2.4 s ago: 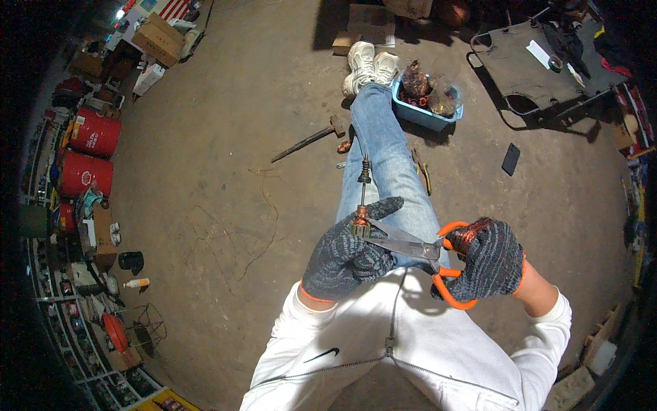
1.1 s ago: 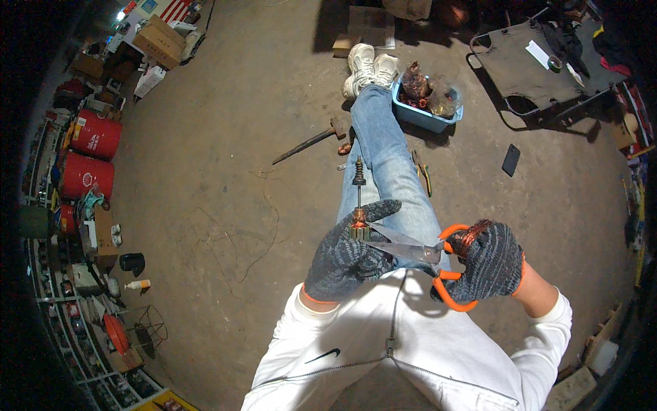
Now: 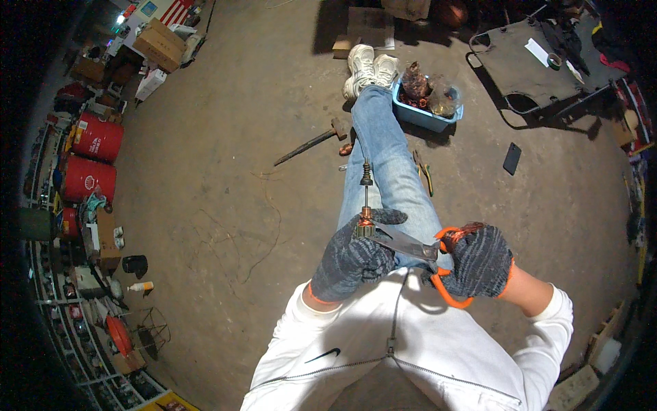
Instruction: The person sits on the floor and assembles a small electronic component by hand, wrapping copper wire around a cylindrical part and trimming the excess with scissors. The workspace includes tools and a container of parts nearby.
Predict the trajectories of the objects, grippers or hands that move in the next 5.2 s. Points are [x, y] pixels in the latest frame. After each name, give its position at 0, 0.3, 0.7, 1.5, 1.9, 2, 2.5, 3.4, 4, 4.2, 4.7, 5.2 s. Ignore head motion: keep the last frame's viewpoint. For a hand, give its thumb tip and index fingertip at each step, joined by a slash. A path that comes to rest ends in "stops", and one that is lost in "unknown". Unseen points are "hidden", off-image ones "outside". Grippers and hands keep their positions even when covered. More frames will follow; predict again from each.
orange-handled scissors: [427, 253] [426, 251] [431, 256] [429, 254] [428, 252] [429, 252] [435, 254] [435, 251] [445, 253] [437, 249] [435, 250] [446, 268]
coil of copper wire: [465, 231] [465, 229] [469, 232] [465, 232] [466, 229] [466, 229] [471, 234] [471, 232] [474, 237] [471, 234] [470, 233] [472, 244]
left hand: [390, 238]/[395, 218] [389, 239]/[399, 226] [395, 243]/[389, 214] [391, 243]/[388, 212] [384, 252]/[391, 229] [384, 253]/[388, 233] [393, 248]/[393, 216] [393, 244]/[395, 210] [371, 228]/[372, 200] [377, 233]/[378, 203] [378, 231]/[383, 205] [380, 230]/[376, 195]
right hand: [436, 277]/[455, 255] [434, 274]/[449, 250] [445, 280]/[457, 255] [439, 279]/[460, 263] [435, 275]/[453, 253] [435, 275]/[452, 252] [441, 278]/[455, 257] [443, 275]/[461, 252] [450, 276]/[463, 255] [443, 273]/[452, 244] [443, 272]/[453, 246] [446, 278]/[460, 260]

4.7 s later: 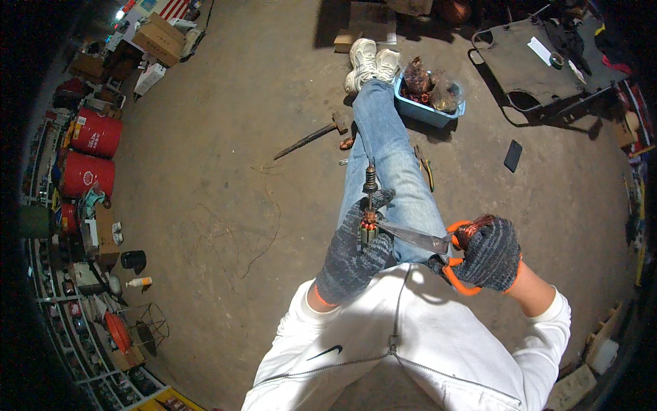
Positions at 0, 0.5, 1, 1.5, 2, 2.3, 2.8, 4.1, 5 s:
small motor armature with worm shaft: [369, 217] [367, 207] [375, 209] [395, 212] [398, 218] [401, 220] [357, 193] [347, 188] [361, 191]
orange-handled scissors: [437, 246] [450, 263] [472, 212] [466, 213] stops
coil of copper wire: [473, 228] [475, 240] [480, 207] [482, 185] [444, 200] [428, 202] [462, 201] hidden [421, 216]
left hand: [382, 225]/[386, 199] [383, 224]/[379, 189] [388, 221]/[389, 191] [412, 244]/[400, 196] [411, 250]/[400, 197] [407, 250]/[401, 204] [379, 221]/[369, 184] [373, 219]/[368, 186] [357, 203]/[371, 182]
right hand: [446, 268]/[456, 241] [449, 274]/[463, 256] [467, 221]/[477, 223] [462, 192]/[460, 194] [414, 231]/[413, 217] [405, 231]/[404, 213] [419, 223]/[421, 213] [418, 217]/[409, 213] [398, 242]/[388, 235]

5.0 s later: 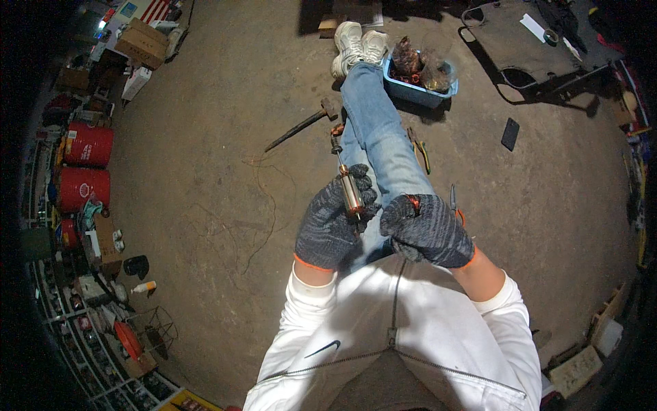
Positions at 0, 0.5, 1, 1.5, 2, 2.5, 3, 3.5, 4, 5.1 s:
small motor armature with worm shaft: [348, 183] [373, 202] [375, 181] [367, 179] [362, 185] [366, 172] [329, 163] [321, 178] [302, 144] [333, 123]
coil of copper wire: [415, 204] [457, 185] [407, 238] [451, 207] [419, 236] [425, 230] [401, 266] [469, 215] [428, 238] [396, 235]
left hand: [344, 196]/[358, 172] [385, 228]/[383, 193] [385, 203]/[368, 156] [356, 192]/[346, 148] [364, 197]/[367, 177] [367, 184]/[368, 168] [323, 166]/[331, 152] [303, 165]/[322, 147] [293, 137]/[307, 121] [332, 119]/[344, 105]
right hand: [391, 234]/[380, 227] [428, 224]/[431, 216] [387, 266]/[379, 259] [427, 232]/[419, 225] [397, 264]/[387, 263] [404, 257]/[398, 247] [393, 289]/[388, 277] [443, 242]/[439, 232] [429, 205]/[391, 235] [388, 255]/[373, 254]

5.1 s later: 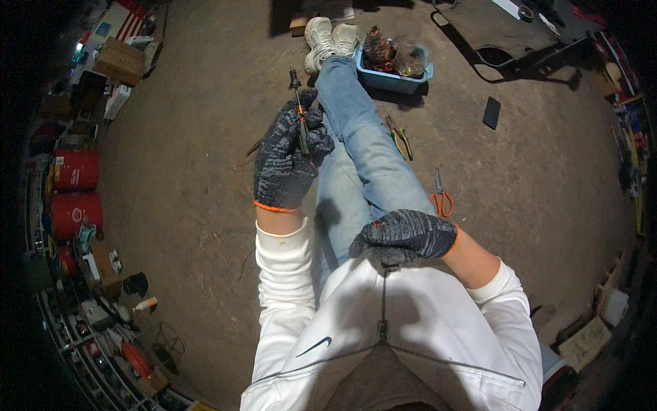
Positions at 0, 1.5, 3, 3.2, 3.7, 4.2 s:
small motor armature with worm shaft: [301, 118] [344, 166] [320, 212] [311, 206] [244, 192] [249, 200]
coil of copper wire: [378, 224] [387, 161] [357, 216] [345, 215] [407, 179] [437, 155]
left hand: [298, 114]/[311, 99] [341, 169]/[352, 157] [320, 189]/[327, 173] [295, 174]/[301, 167] [220, 167]/[230, 161] [225, 180]/[242, 167]
right hand: [372, 245]/[357, 245] [372, 171]/[359, 148] [346, 247]/[334, 234] [349, 242]/[342, 232] [392, 204]/[384, 193] [393, 181]/[372, 164]

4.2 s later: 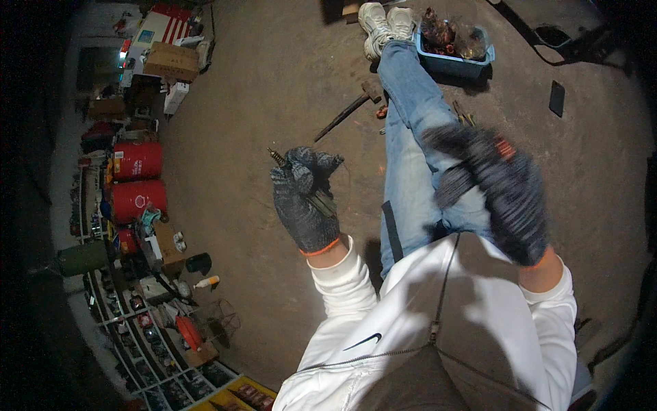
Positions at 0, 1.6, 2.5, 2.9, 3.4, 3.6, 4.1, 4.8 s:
small motor armature with worm shaft: [311, 191] [362, 192] [333, 180] [346, 194] [358, 208] [369, 204] [390, 201] [389, 194]
coil of copper wire: [503, 149] [404, 223] [481, 182] [532, 129] [393, 186] [405, 188] [426, 187] [421, 203]
left hand: [287, 172]/[303, 158] [349, 160]/[355, 157] [322, 145]/[339, 142] [340, 159]/[351, 162] [351, 172]/[353, 167] [355, 175]/[359, 163] [389, 217]/[387, 203] [393, 211]/[390, 193]
right hand: [458, 176]/[437, 156] [401, 246]/[393, 235] [449, 215]/[455, 214] [507, 137]/[498, 127] [392, 215]/[385, 201] [396, 224]/[386, 211] [412, 227]/[401, 205] [411, 240]/[401, 228]

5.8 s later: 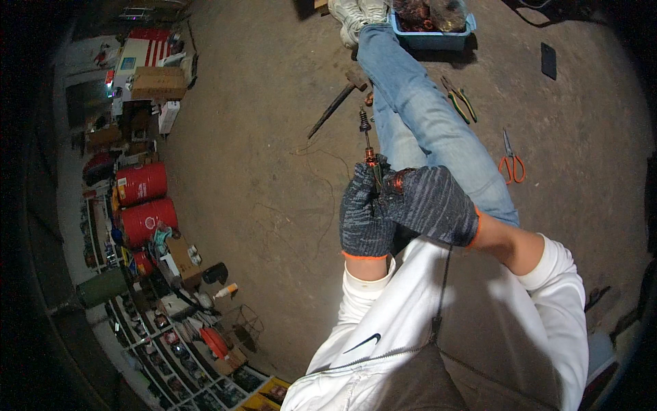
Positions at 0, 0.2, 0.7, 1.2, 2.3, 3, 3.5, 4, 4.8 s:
small motor armature with worm shaft: [371, 160] [372, 173] [376, 189] [337, 173] [315, 179] [313, 188] [333, 193] [348, 195] [369, 194]
coil of copper wire: [399, 180] [412, 182] [413, 201] [405, 221] [481, 221] [538, 85] [432, 163] [393, 195] [422, 158]
left hand: [358, 172]/[379, 165] [334, 176]/[378, 161] [360, 176]/[384, 178] [327, 162]/[339, 166] [304, 161]/[311, 166] [295, 176]/[317, 174] [310, 184]/[346, 172] [322, 169]/[349, 183] [347, 171]/[365, 179]
right hand: [390, 207]/[386, 198] [401, 217]/[390, 205] [406, 239]/[386, 228] [400, 244]/[391, 234] [468, 249]/[463, 235] [509, 106]/[492, 87] [417, 199]/[398, 170] [396, 225]/[389, 214] [413, 195]/[403, 188]

